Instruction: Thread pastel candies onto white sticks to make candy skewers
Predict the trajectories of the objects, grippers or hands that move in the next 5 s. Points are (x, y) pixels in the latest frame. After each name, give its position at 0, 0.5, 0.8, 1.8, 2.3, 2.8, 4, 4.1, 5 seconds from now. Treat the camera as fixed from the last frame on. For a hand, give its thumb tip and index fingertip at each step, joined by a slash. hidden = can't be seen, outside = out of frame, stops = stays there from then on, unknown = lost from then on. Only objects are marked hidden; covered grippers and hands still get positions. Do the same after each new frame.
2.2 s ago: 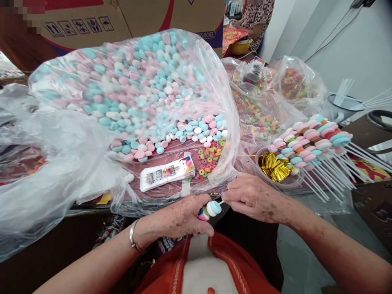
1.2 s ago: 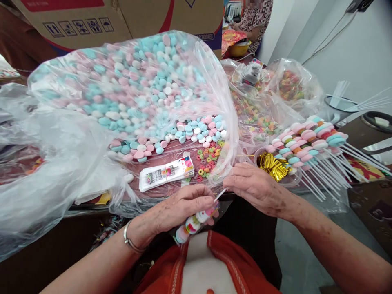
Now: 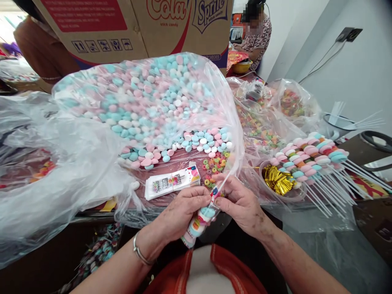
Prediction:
pastel candy skewer: (203, 219) (198, 220) (199, 225) (215, 213) (211, 214) (210, 215) (210, 219) (210, 218) (214, 217)
clear printed candy wrapper: (198, 224) (195, 223) (196, 227) (213, 216) (209, 217) (207, 217) (206, 222) (207, 222) (211, 220)
gold twist tie: hidden hidden hidden hidden hidden hidden hidden (271, 160) (264, 169)
left hand: (215, 200)/(213, 206) (219, 204)/(215, 219) (225, 212)/(216, 225) (227, 200)/(220, 210) (224, 198)/(218, 211) (222, 199)/(217, 208) (222, 203)/(217, 211) (221, 202)/(217, 211) (225, 203)/(223, 211)
right hand: (217, 200)/(211, 190) (230, 196)/(221, 197) (229, 217)/(216, 207) (277, 173)/(273, 174) (277, 175)/(274, 179) (283, 168)/(278, 171) (274, 165)/(272, 169) (279, 160)/(276, 164) (269, 160)/(273, 154)

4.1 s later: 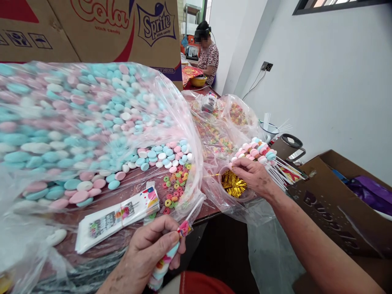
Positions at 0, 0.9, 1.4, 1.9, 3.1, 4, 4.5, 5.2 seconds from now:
pastel candy skewer: (168, 257) (171, 255) (170, 237) (168, 224) hidden (93, 235) hidden hidden
clear printed candy wrapper: (164, 264) (167, 261) (167, 243) (166, 231) hidden (93, 235) hidden hidden
gold twist tie: (228, 170) (221, 182) (179, 211) (174, 204) (185, 184) (93, 284) hidden hidden
clear printed candy wrapper: (119, 215) (119, 215) (119, 215) (119, 215) (119, 215) (119, 215) (119, 215) (133, 214)
left hand: (180, 232)/(178, 243) (183, 233)/(183, 241) (177, 217)/(174, 220) (173, 203)/(172, 210) (184, 205)/(187, 202) (100, 251)/(102, 231) unknown
right hand: (233, 169)/(232, 172) (223, 172)/(227, 165) (176, 208)/(179, 207) (181, 207)/(177, 213) (190, 190)/(188, 195) (123, 273)/(123, 285) (148, 257)/(149, 271) (152, 252)/(151, 266)

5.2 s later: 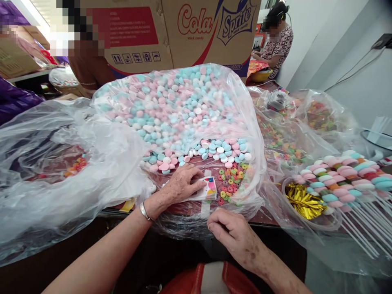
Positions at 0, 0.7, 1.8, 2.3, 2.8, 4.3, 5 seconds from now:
clear printed candy wrapper: (199, 188) (196, 185) (228, 209) (243, 211) (252, 211) (222, 211) (227, 216)
pastel candy skewer: hidden hidden hidden hidden (375, 173) (266, 204) (269, 219)
left hand: (203, 180)/(204, 180) (198, 174)/(201, 176) (231, 195)/(220, 209) (236, 199)/(228, 214) (238, 203)/(232, 219) (226, 205)/(218, 215) (231, 206)/(225, 215)
right hand: (212, 225)/(212, 235) (216, 203)/(208, 193) (247, 194)/(250, 212) (298, 195)/(288, 202) outside (326, 214)/(310, 209) (326, 225)/(311, 222)

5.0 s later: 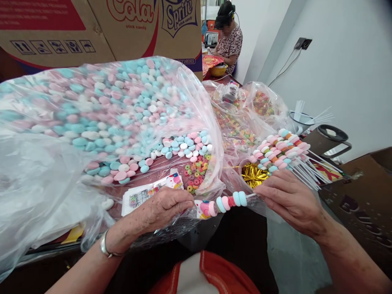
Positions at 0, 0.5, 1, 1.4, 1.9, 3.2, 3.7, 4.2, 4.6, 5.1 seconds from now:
clear printed candy wrapper: (181, 215) (182, 217) (182, 221) (182, 224) (190, 233) (194, 244) (197, 235) (193, 227) (183, 240) (181, 242)
pastel candy skewer: (225, 203) (218, 202) (216, 203) (211, 210) (209, 222) (197, 239) (198, 232) (195, 224) (187, 234) (186, 237)
right hand: (264, 196)/(254, 196) (254, 196)/(246, 197) (250, 195)/(244, 198) (244, 201)/(242, 209) (240, 207)/(241, 217) (216, 204)/(211, 200) (214, 199)/(218, 208) (204, 208)/(203, 208) (208, 211)/(200, 216) (211, 222)/(198, 208)

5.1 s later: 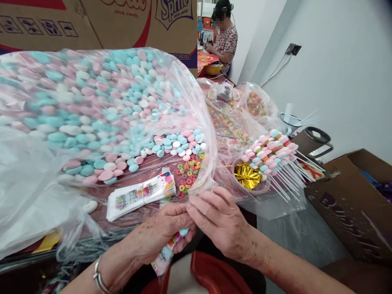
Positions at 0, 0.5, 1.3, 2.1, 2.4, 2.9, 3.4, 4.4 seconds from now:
clear printed candy wrapper: (171, 247) (179, 239) (188, 230) (190, 229) (189, 229) (191, 229) (183, 228) hidden
pastel candy skewer: (176, 240) (183, 233) (191, 224) (192, 222) (191, 222) (193, 221) (186, 223) hidden
gold twist tie: hidden hidden hidden (202, 198) (201, 198) (197, 196) (196, 197) (197, 189)
left hand: (201, 214)/(191, 235) (198, 223)/(201, 230) (201, 209)/(195, 218) (201, 201)/(199, 207) (200, 203)/(195, 205) (201, 200)/(199, 200) (203, 207)/(202, 210) (195, 197)/(199, 202)
right hand: (203, 223)/(190, 210) (210, 217)/(213, 222) (239, 163)/(235, 167) (207, 200)/(205, 205) (209, 200)/(208, 206) (210, 203)/(209, 209) (202, 213)/(198, 211) (203, 192)/(202, 201)

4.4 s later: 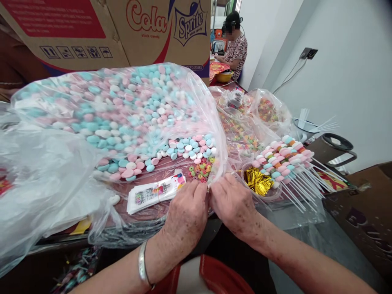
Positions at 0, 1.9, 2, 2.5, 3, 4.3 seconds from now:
clear printed candy wrapper: (156, 190) (156, 190) (156, 190) (167, 191) (167, 190) (190, 202)
right hand: (214, 192)/(212, 200) (172, 231)/(172, 242) (173, 232)/(172, 243) (179, 230)/(177, 241) (185, 190)/(184, 179) (209, 190)/(205, 195)

